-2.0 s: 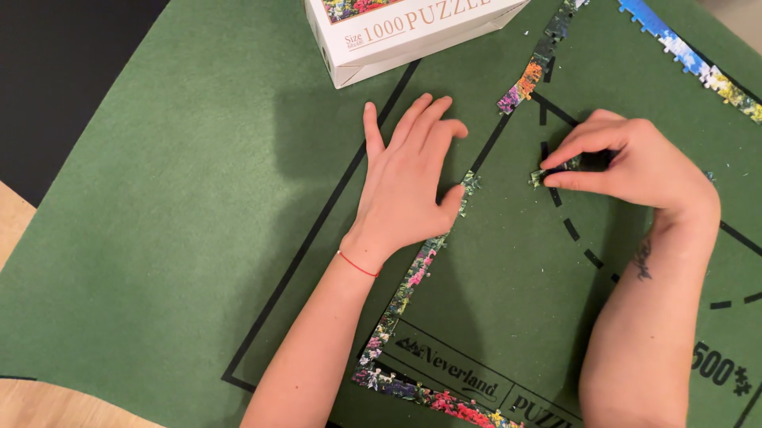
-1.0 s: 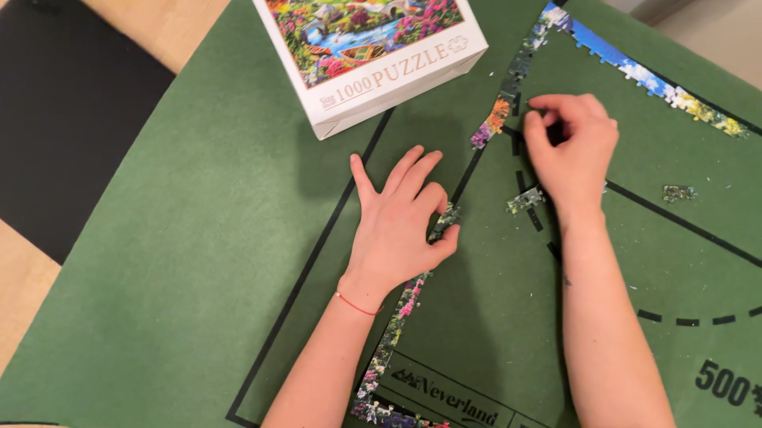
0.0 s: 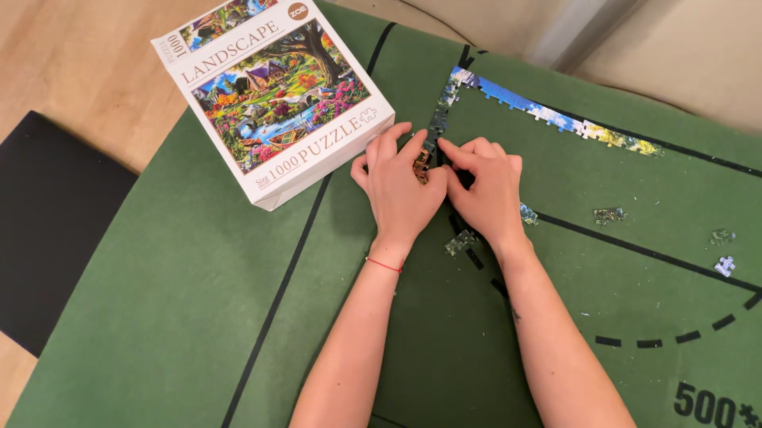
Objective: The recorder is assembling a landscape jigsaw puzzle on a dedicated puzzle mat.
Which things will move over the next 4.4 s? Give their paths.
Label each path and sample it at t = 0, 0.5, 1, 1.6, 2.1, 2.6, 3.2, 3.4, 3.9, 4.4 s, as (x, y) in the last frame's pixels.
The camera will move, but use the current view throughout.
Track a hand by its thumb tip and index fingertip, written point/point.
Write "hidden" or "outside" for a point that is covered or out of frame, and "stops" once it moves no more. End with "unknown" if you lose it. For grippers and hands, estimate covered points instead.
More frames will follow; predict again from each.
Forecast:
dark green and blue puzzle edge strip: (443, 111) (442, 112) (443, 109) (442, 115) (450, 110) (449, 115) (445, 112) (446, 112) (449, 126) (449, 126)
left hand: (435, 173)/(426, 138) (432, 173)/(426, 138) (435, 170)/(425, 137) (432, 165)/(418, 131) (421, 162)/(424, 158) (420, 164)/(426, 167) (440, 168)/(438, 140) (443, 170)/(439, 145) (440, 172)/(436, 152) (405, 162)/(425, 127)
right hand: (447, 173)/(440, 145) (448, 168)/(440, 143) (444, 170)/(443, 135) (497, 132)/(497, 108) (480, 87)/(476, 70) (480, 90)/(474, 75) (477, 91)/(471, 76) (479, 94)/(473, 74) (498, 93)/(476, 74) (508, 83)/(499, 62)

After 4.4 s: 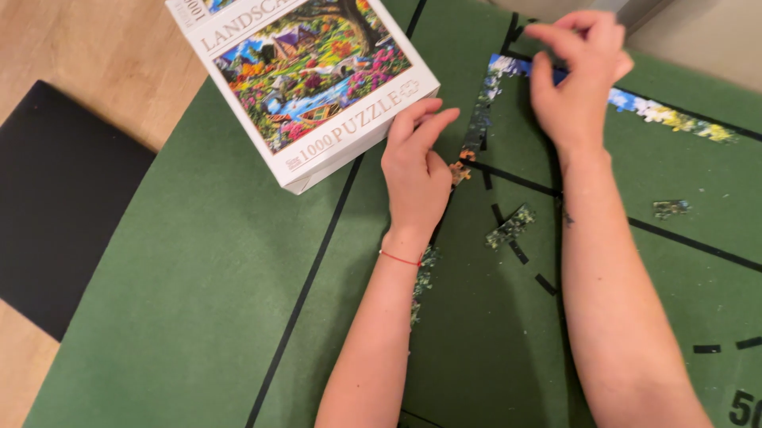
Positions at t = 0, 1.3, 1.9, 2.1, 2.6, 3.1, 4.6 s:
orange puzzle piece: (460, 170) (462, 196) (491, 181) (493, 176) (473, 180) (468, 180) (463, 177)
yellow-orange puzzle piece: (455, 180) (455, 180) (473, 198) (469, 193) (464, 197) (466, 196) (460, 189)
left hand: (427, 152)/(452, 114) (425, 152)/(440, 154) (453, 200)/(446, 179) (457, 207)/(446, 187) (463, 205)/(451, 189) (469, 209)/(455, 180) (446, 217)/(434, 201)
right hand: (542, 64)/(533, 41) (458, 208)/(472, 195) (503, 178)/(509, 176) (506, 173)/(509, 173) (486, 175)/(491, 180) (480, 181)/(485, 179) (480, 205)/(485, 197)

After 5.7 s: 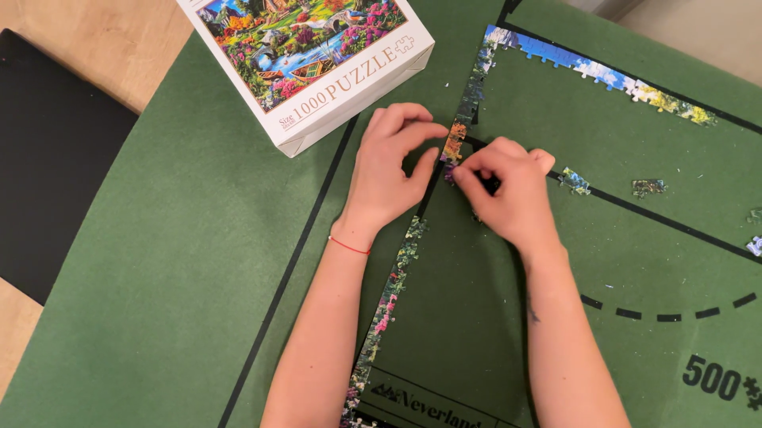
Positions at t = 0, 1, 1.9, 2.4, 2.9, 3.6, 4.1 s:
purple puzzle piece: (450, 171) hidden (447, 193) stops
green leafy puzzle piece: (482, 215) (482, 215) (482, 215) (482, 215) (482, 215) (447, 237) (437, 241)
left hand: (434, 152)/(440, 135) (432, 169)/(446, 154) (432, 173)/(446, 147) (406, 166)/(431, 146) (381, 176)/(405, 159) (411, 291)/(428, 266) (415, 285)/(425, 260)
right hand: (458, 174)/(468, 175) (448, 165)/(466, 179) (487, 155)/(499, 159) (504, 211)/(502, 180) (506, 210)/(501, 190) (462, 229)/(453, 216) (454, 224)/(458, 218)

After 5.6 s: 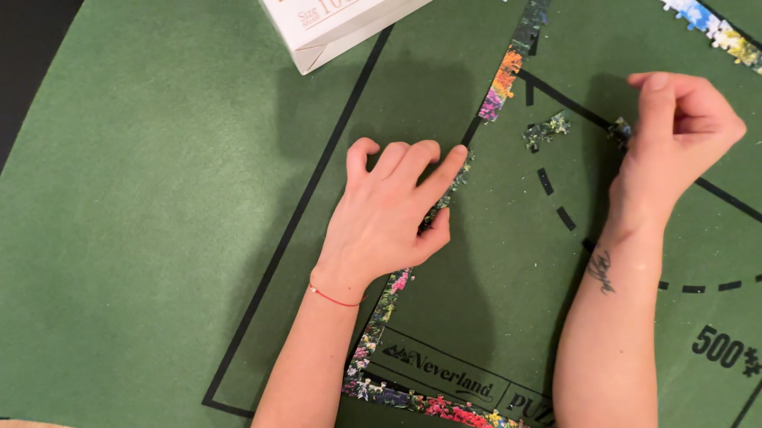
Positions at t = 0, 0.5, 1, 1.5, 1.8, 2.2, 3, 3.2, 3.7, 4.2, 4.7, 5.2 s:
dark green puzzle piece: (536, 137) (536, 137) (536, 137) (471, 175) (466, 181) (467, 183) (456, 175) (449, 171) (413, 144) (398, 135) (412, 139) (430, 152)
green speckled puzzle piece: (557, 124) (557, 124) (551, 115) (485, 165) (477, 171) (478, 173) (459, 170) (449, 172) (436, 187) (426, 182) (606, 98) (462, 124)
left hand: (438, 212)/(460, 157) (457, 210)/(463, 145) (454, 203)/(462, 141) (475, 187)/(475, 156) (457, 181)/(466, 171) (455, 183)/(466, 172) (448, 179)/(447, 162) (446, 181)/(443, 158) (400, 154)/(399, 133) (393, 140)/(392, 114) (396, 139)/(410, 120) (420, 156)/(431, 135)
right hand: (656, 92)/(637, 101) outside/(726, 89) (553, 141)/(567, 103) (505, 159)/(505, 142) (497, 167)/(498, 148) (495, 172)/(493, 151) (469, 193)/(463, 150) (468, 182)/(462, 164) (530, 116)/(532, 101) (426, 205)/(424, 174) (607, 97)/(611, 101) (474, 137)/(472, 121)

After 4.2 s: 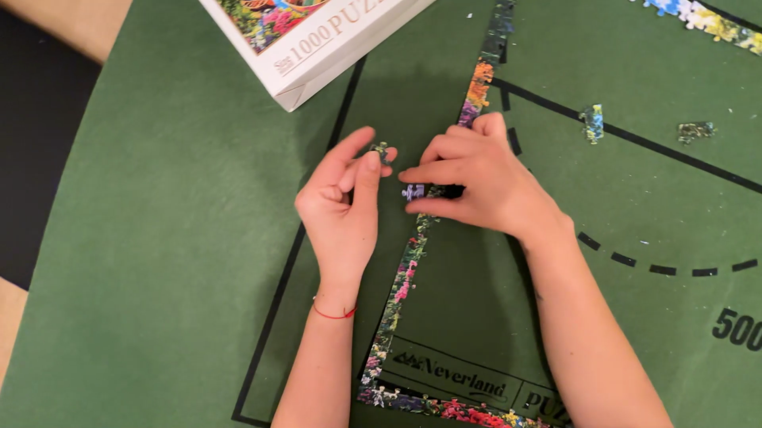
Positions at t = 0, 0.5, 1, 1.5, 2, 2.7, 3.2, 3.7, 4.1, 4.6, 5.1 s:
dark green puzzle piece: (379, 151) (392, 153) (412, 163) (417, 159) (416, 158) (409, 154) (410, 159) (411, 165) stops
green speckled puzzle piece: (413, 191) (580, 92) (443, 133) (433, 136) (427, 142) (410, 141) (414, 141) stops
left hand: (374, 156)/(372, 131) (376, 155)/(390, 135) (404, 168)/(413, 147) (412, 163)/(420, 147) (409, 161)/(418, 144) (401, 153)/(409, 144) (403, 158)/(407, 144) (405, 159)/(381, 133) (404, 159)/(374, 149) (405, 158)/(373, 149) (405, 158)/(379, 151)
right hand: (415, 213)/(409, 184) (579, 92)/(585, 95) (455, 144)/(452, 129) (441, 141)/(444, 139) (434, 145)/(435, 140) (422, 153)/(419, 131) (425, 150)/(432, 150) (431, 138)/(438, 142) (432, 140)/(438, 148) (436, 140)/(441, 149) (440, 140)/(441, 144)

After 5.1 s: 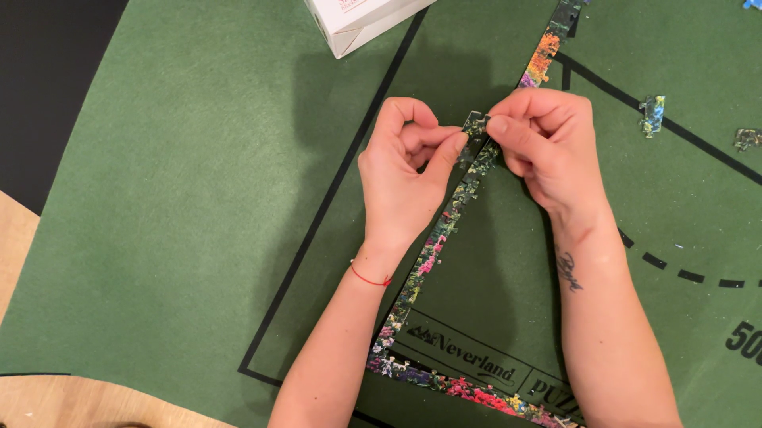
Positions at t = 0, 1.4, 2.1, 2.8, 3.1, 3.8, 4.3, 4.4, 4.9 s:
green leafy puzzle piece: (489, 151) (481, 126) (463, 127) (478, 113) (475, 115) (473, 122) (471, 124) (473, 123) (503, 108)
dark green puzzle piece: (468, 145) (468, 142) (451, 143) (464, 124) (461, 126) (462, 129) (460, 131) (462, 131) (484, 122)
green speckled puzzle piece: (476, 122) (629, 65) stops
left hand: (459, 135)/(433, 124) (458, 134)/(443, 107) (438, 127)/(400, 68) (450, 129)/(458, 116) (447, 129)/(459, 120) (452, 129)/(458, 127) (450, 129)/(457, 132) (453, 129)/(460, 132) (464, 122)/(460, 108)
right hand: (496, 121)/(497, 126) (494, 122)/(495, 105) (468, 132)/(470, 125) (482, 115)/(485, 109) (476, 117)/(484, 112) (480, 121)/(483, 123) (476, 124)/(480, 126) (478, 124)/(481, 126) (500, 128)/(509, 122)

